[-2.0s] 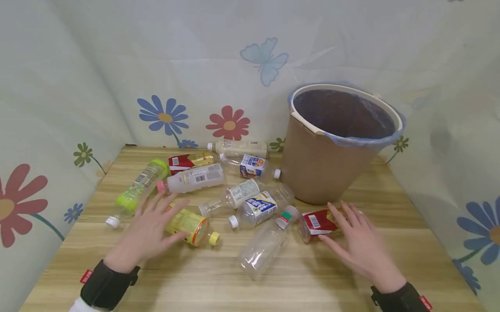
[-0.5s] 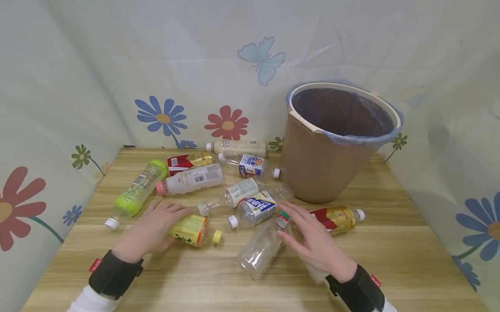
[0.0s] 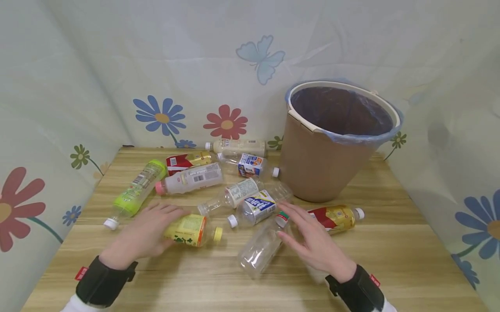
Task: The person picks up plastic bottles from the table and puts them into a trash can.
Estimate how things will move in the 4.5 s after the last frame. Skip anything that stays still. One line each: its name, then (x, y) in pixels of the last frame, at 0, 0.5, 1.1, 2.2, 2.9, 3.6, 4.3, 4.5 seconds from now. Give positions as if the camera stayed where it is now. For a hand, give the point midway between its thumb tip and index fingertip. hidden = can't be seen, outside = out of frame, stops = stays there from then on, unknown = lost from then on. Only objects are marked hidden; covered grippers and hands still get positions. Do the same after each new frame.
yellow-label bottle with yellow cap: (187, 230) (208, 200) (244, 178) (261, 182) (268, 185) (277, 161) (324, 85) (329, 84)
left hand: (188, 224) (213, 198) (245, 174) (250, 173) (251, 175) (251, 170) (285, 156) (287, 158)
right hand: (280, 217) (279, 206) (273, 181) (273, 179) (275, 180) (286, 156) (329, 79) (335, 77)

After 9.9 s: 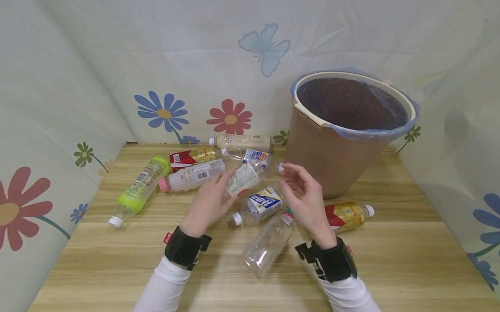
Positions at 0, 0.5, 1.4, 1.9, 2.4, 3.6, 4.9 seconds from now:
clear bottle with white peach label: (240, 180) (243, 170) (256, 172) (267, 174) (268, 174) (314, 85) hidden
left hand: (241, 182) (246, 170) (252, 168) (254, 172) (253, 174) (271, 169) (272, 178)
right hand: (284, 175) (273, 179) (270, 175) (272, 175) (270, 177) (315, 89) (354, 85)

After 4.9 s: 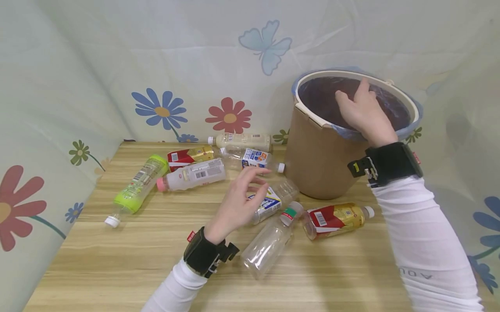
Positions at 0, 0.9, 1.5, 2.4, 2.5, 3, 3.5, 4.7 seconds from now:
clear bottle with blue, yellow and white portrait label: (266, 203) (266, 203) (266, 203) (267, 201) (265, 200) (246, 199) (250, 198) (256, 176)
left hand: (272, 179) (262, 177) (270, 193) (268, 201) (265, 200) (246, 197) (254, 197) (255, 173)
right hand: (357, 84) (329, 104) (304, 156) (291, 169) (291, 169) (290, 169) (291, 168) (286, 170)

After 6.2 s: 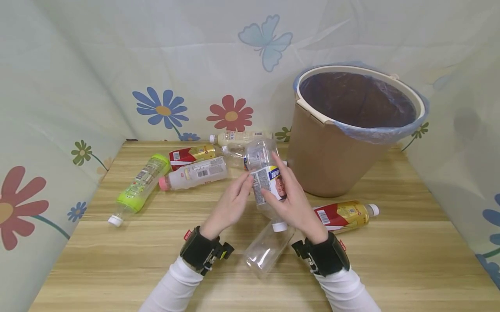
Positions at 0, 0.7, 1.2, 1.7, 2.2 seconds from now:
clear bottle with blue, yellow and white portrait label: (267, 181) (271, 175) (287, 136) (347, 63) (370, 71)
left hand: (259, 174) (254, 170) (263, 167) (274, 175) (277, 179)
right hand: (271, 172) (274, 165) (292, 122) (352, 51) (371, 58)

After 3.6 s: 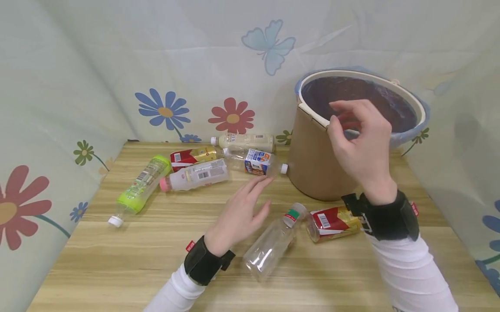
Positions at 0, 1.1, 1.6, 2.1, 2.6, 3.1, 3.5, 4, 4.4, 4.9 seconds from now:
clear bottle with green and red neck band: (273, 242) (273, 242) (277, 241) (278, 241) (267, 230) (253, 217) (254, 217) (254, 216) (253, 215) (247, 195)
left hand: (274, 189) (287, 225) (290, 230) (289, 231) (276, 224) (259, 211) (269, 216) (267, 214) (266, 212) (257, 189)
right hand: (333, 113) (299, 175) (299, 175) (301, 175) (303, 175) (302, 175) (301, 175) (299, 177) (299, 176) (306, 170)

